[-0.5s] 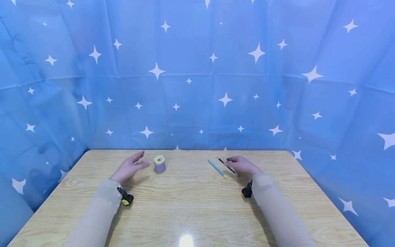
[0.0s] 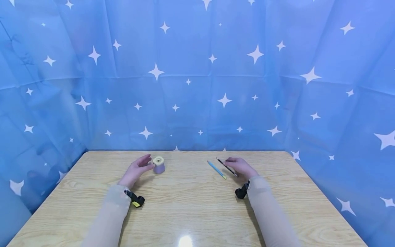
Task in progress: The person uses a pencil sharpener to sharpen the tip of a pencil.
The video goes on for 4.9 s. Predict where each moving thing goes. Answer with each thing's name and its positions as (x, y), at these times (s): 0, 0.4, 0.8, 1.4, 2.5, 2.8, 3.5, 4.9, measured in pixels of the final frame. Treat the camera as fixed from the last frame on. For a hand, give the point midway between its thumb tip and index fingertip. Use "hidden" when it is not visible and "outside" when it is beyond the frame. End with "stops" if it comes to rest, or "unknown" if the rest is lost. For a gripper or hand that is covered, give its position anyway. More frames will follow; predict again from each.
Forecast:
purple pencil sharpener with yellow top: (159, 165) (159, 165) (159, 165) (159, 165) (159, 165) (159, 165) (162, 151) (169, 151)
black pencil: (227, 167) (227, 167) (227, 167) (226, 167) (225, 156) (223, 151) (220, 150) (207, 149)
left hand: (156, 160) (163, 162) (166, 163) (166, 164) (166, 164) (166, 163) (170, 152) (177, 151)
right hand: (230, 161) (233, 160) (232, 160) (229, 166) (231, 160) (228, 152) (225, 151) (212, 150)

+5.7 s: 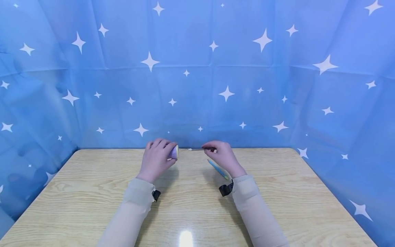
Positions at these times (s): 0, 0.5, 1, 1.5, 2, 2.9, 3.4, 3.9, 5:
purple pencil sharpener with yellow top: (172, 152) (176, 153) (179, 154) (180, 154) (180, 154) (174, 149) (176, 150) stops
black pencil: (202, 149) (199, 151) (195, 152) (193, 153) (193, 153) (193, 148) (195, 149) stops
right hand: (208, 150) (204, 151) (200, 152) (196, 153) (196, 152) (202, 149) (203, 150) (204, 150) (206, 151)

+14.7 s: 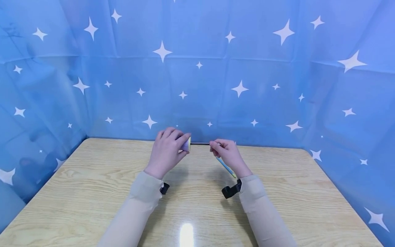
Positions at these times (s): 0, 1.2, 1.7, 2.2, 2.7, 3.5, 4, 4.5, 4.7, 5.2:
right hand: (215, 147) (213, 146) (214, 147) (217, 149) (207, 147) stops

